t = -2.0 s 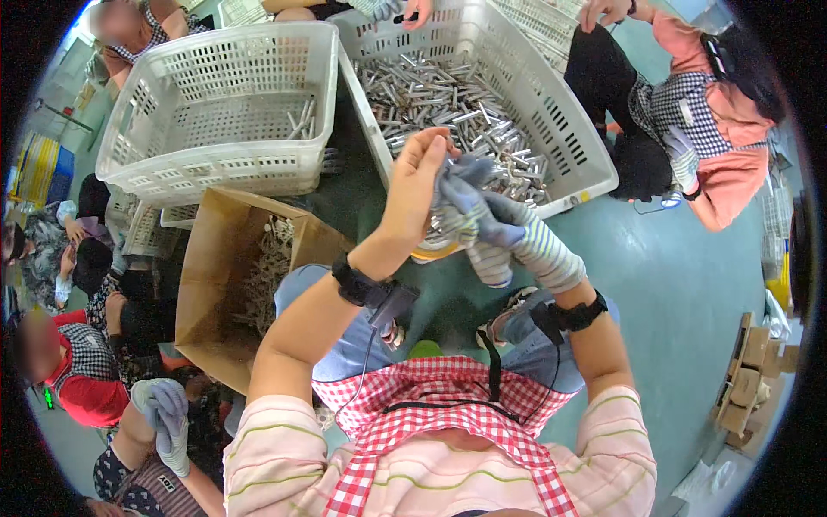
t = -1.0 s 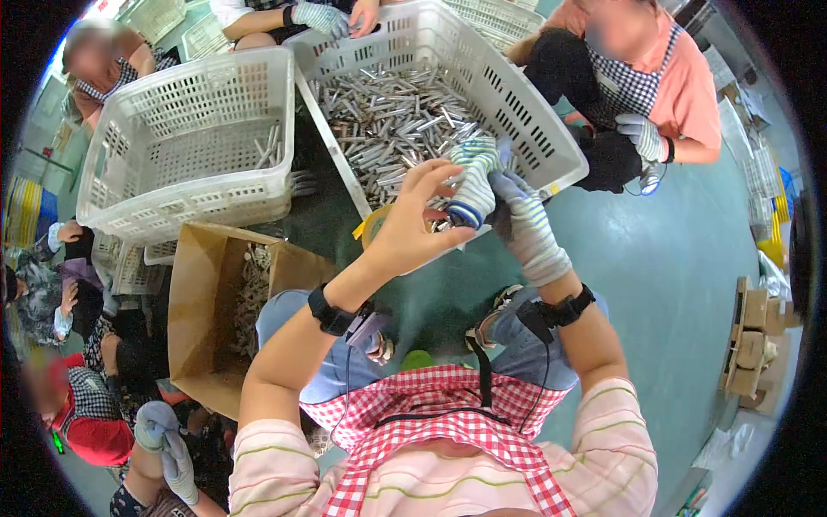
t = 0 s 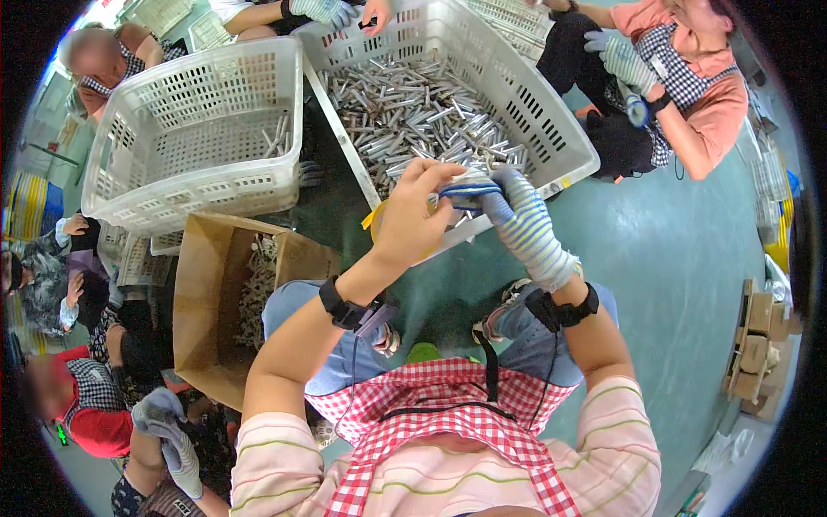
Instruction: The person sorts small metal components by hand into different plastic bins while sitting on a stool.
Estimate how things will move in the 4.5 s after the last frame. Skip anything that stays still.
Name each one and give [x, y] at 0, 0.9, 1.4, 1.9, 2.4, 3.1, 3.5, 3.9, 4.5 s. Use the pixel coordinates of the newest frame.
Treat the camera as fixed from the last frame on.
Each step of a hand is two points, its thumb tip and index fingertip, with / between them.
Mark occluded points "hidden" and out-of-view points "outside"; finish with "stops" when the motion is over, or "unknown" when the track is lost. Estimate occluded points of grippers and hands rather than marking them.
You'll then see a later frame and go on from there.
striped work glove with grey fingers: [470, 191] [478, 160] [465, 167] [403, 108] [403, 114] [382, 132] [355, 145] [385, 143] [352, 173]
striped work glove with grey fingers: [530, 230] [509, 252] [498, 245] [491, 228] [488, 233] [464, 255] [470, 257] [445, 292] [507, 224]
left hand: [447, 197]/[463, 166] [474, 195]/[491, 147] [478, 165]/[498, 133] [433, 81]/[435, 55] [416, 55]/[441, 52] [387, 65]/[395, 50] [301, 85]/[362, 55] [396, 89]/[388, 48] [394, 146]/[390, 122]
right hand: [487, 190]/[484, 176] [453, 232]/[467, 226] [450, 223]/[460, 215] [434, 201]/[440, 196] [432, 207]/[442, 206] [399, 250]/[415, 237] [409, 245]/[404, 230] [379, 287]/[366, 264] [455, 202]/[450, 188]

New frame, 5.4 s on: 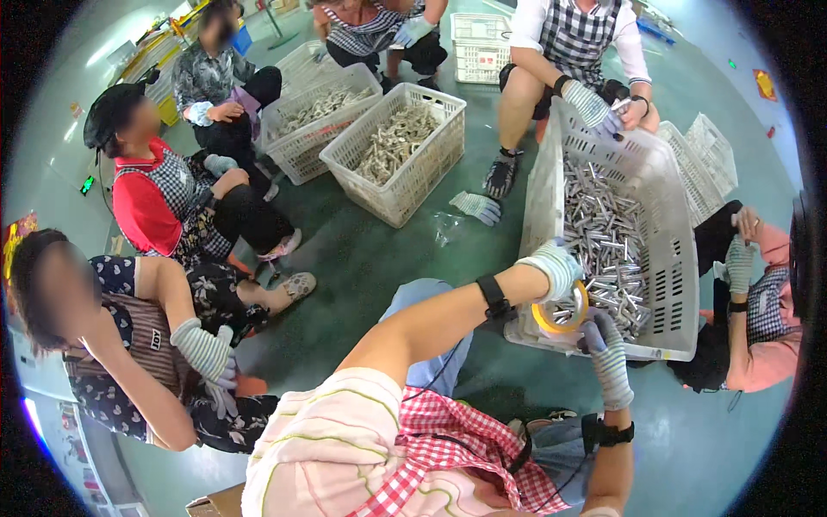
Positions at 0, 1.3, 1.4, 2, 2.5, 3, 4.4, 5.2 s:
white crate of metal tubes: [610, 239] [610, 239] [610, 239] [610, 239] [616, 250] [609, 251] [588, 249] [594, 261]
striped work glove with grey fingers: [553, 269] [596, 271] [584, 264] [594, 269] [572, 320] [561, 313] [452, 204] [545, 342]
striped work glove with grey fingers: [607, 359] [603, 367] [592, 361] [579, 368] [682, 387] [669, 386] [626, 378] hidden
left hand: [563, 284]/[565, 278] [597, 285]/[596, 270] [604, 283]/[603, 264] [629, 272]/[643, 248] [581, 330]/[588, 322] [572, 327]/[573, 319] [456, 223]/[476, 217] [553, 364]/[574, 360]
right hand: [590, 320]/[585, 313] [577, 321]/[592, 321] [574, 319]/[588, 323] [554, 338]/[569, 332] [703, 345]/[700, 342] [686, 346]/[689, 350] [621, 354]/[621, 355] [561, 469]/[568, 463]

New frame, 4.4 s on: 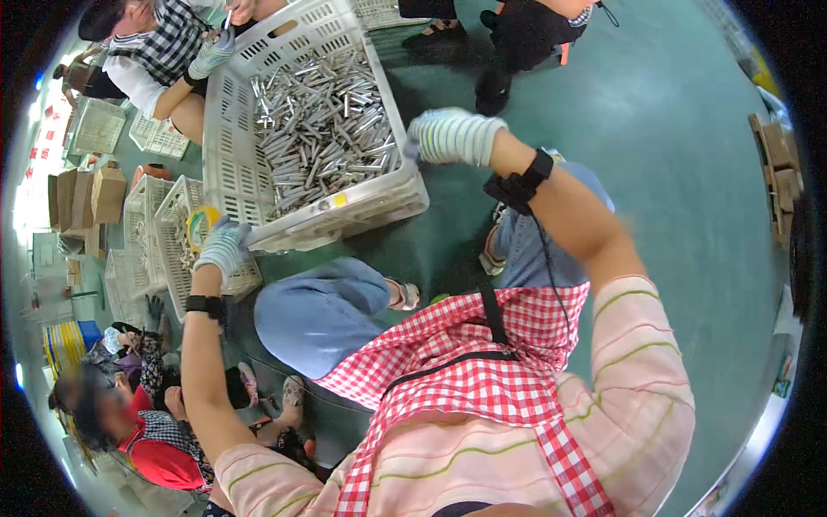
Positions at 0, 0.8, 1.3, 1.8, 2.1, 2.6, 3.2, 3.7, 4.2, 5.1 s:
white crate of metal tubes: [310, 129] [319, 122] [302, 155] [303, 113] stops
green plastic stool: [439, 299] [439, 299] [439, 299] [459, 278] [474, 263] [503, 232] [483, 194] [504, 199] [504, 199] hidden
striped work glove with grey fingers: [224, 246] [351, 221] [385, 220] [288, 304] hidden hidden hidden hidden hidden [312, 127]
striped work glove with grey fingers: [452, 137] hidden hidden hidden hidden hidden hidden hidden hidden outside
left hand: [241, 248]/[244, 227] [380, 221]/[398, 191] [400, 205]/[404, 201] [302, 262]/[271, 252] [465, 331]/[455, 332] [472, 320]/[468, 326] [472, 305]/[474, 316] [421, 294]/[429, 303] [358, 308]/[375, 311] [326, 82]/[314, 70]
right hand: [412, 137]/[422, 134] [556, 235]/[556, 224] [495, 94]/[487, 87] [525, 167]/[504, 160] [543, 183]/[519, 176] [432, 113]/[407, 110] [410, 4]/[395, 6] [425, 9]/[423, 9] [500, 88]/[493, 87] outside

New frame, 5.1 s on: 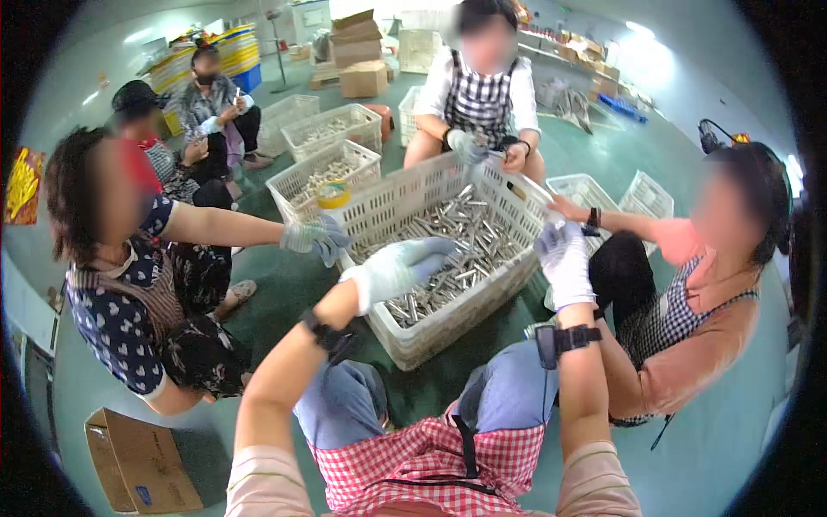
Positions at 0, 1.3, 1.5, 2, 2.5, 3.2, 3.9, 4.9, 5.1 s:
white crate of metal tubes: [439, 252] [444, 250] [442, 252] [445, 248] [443, 246] [440, 246] [435, 241] stops
empty white plastic basket: [646, 200] [646, 200] [646, 200] [646, 200] [646, 200] [646, 200] [611, 168] [629, 204] [628, 209]
striped work glove with grey fingers: [401, 268] [383, 308] [383, 308] [389, 308] [388, 308] [384, 306] [404, 271] [420, 313] [422, 315]
striped work glove with grey fingers: [565, 262] [505, 283] [506, 285] [516, 282] [635, 400] [688, 366] hidden [719, 135] [719, 133]
left hand: [434, 263]/[444, 250] [416, 309]/[414, 307] [415, 310]/[413, 307] [420, 310]/[418, 308] [418, 311]/[419, 310] [417, 308]/[418, 303] [453, 257]/[455, 258] [455, 298]/[461, 302] [455, 301]/[460, 306]
right hand: [571, 218]/[561, 222] [495, 245]/[489, 244] [493, 245]/[487, 246] [506, 244]/[503, 243] [639, 359]/[630, 348] [692, 322]/[691, 300] [720, 137]/[709, 137] [696, 104]/[699, 120] [695, 108]/[694, 113]

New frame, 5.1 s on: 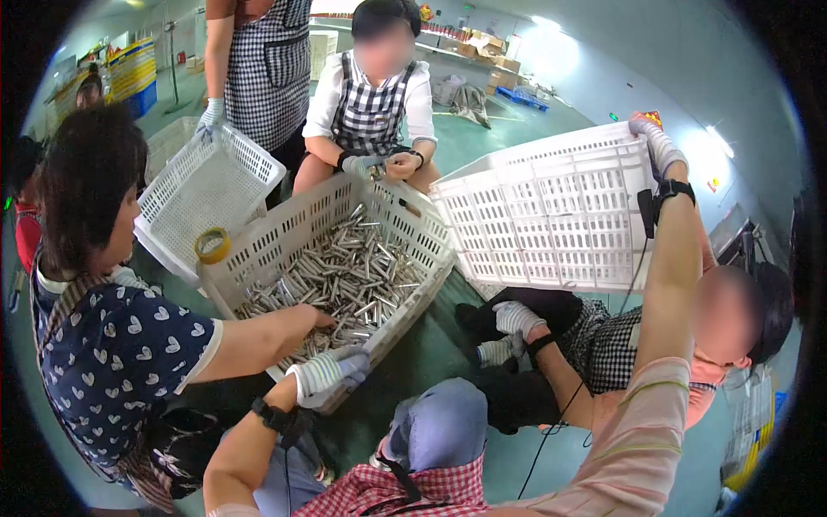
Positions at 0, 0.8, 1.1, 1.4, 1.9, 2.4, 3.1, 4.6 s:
white crate of metal tubes: [333, 282] [352, 289] stops
empty white plastic basket: [545, 213] [551, 238] [537, 193] [200, 239] hidden outside outside outside
striped work glove with grey fingers: [331, 372] [353, 359] [249, 443] hidden hidden outside outside [485, 474]
striped work glove with grey fingers: [659, 142] [642, 172] [635, 183] [627, 195] outside outside [449, 421] [559, 450]
left hand: [362, 354]/[369, 354] [359, 302]/[406, 281] [295, 422]/[258, 395] unknown
right hand: [633, 116]/[630, 120] [755, 308]/[747, 259] [495, 309]/[485, 294] [459, 275]/[449, 267] outside outside [407, 412]/[389, 396] [528, 434]/[527, 422]

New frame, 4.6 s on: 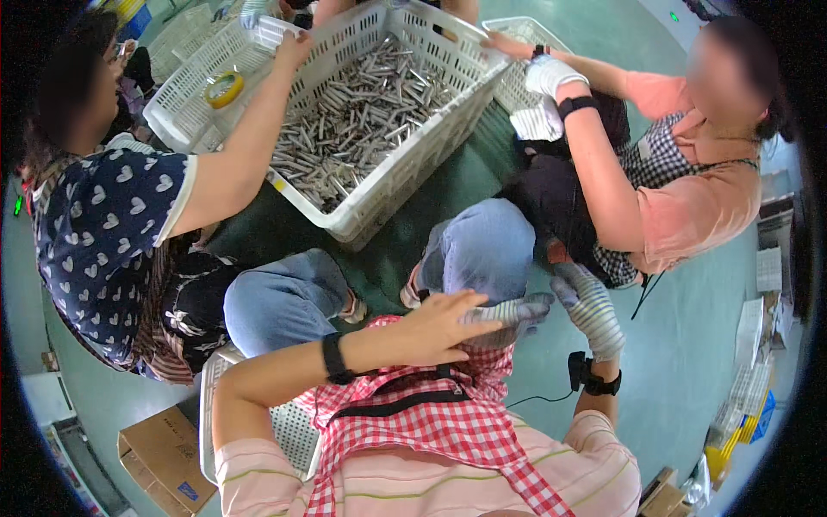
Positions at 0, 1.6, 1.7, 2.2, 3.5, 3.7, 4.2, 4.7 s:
striped work glove with grey fingers: [507, 318] hidden hidden [480, 342] [480, 342] [475, 344] [497, 254] [394, 390]
striped work glove with grey fingers: [588, 310] [365, 170] [366, 185] [418, 242] [594, 254] [515, 332] [523, 231] [407, 385]
left hand: [463, 348]/[497, 318] [298, 93]/[283, 113] [275, 93]/[261, 120] [355, 158]/[338, 173] [514, 258]/[506, 240] [446, 343]/[456, 320] [402, 372]/[399, 357] [404, 367]/[406, 356]
right hand: [558, 281]/[557, 267] [366, 104]/[304, 110] [346, 123]/[291, 124] [405, 164]/[336, 175] [564, 296]/[561, 261] [520, 340]/[513, 309] [497, 301]/[505, 262] [436, 386]/[431, 381]

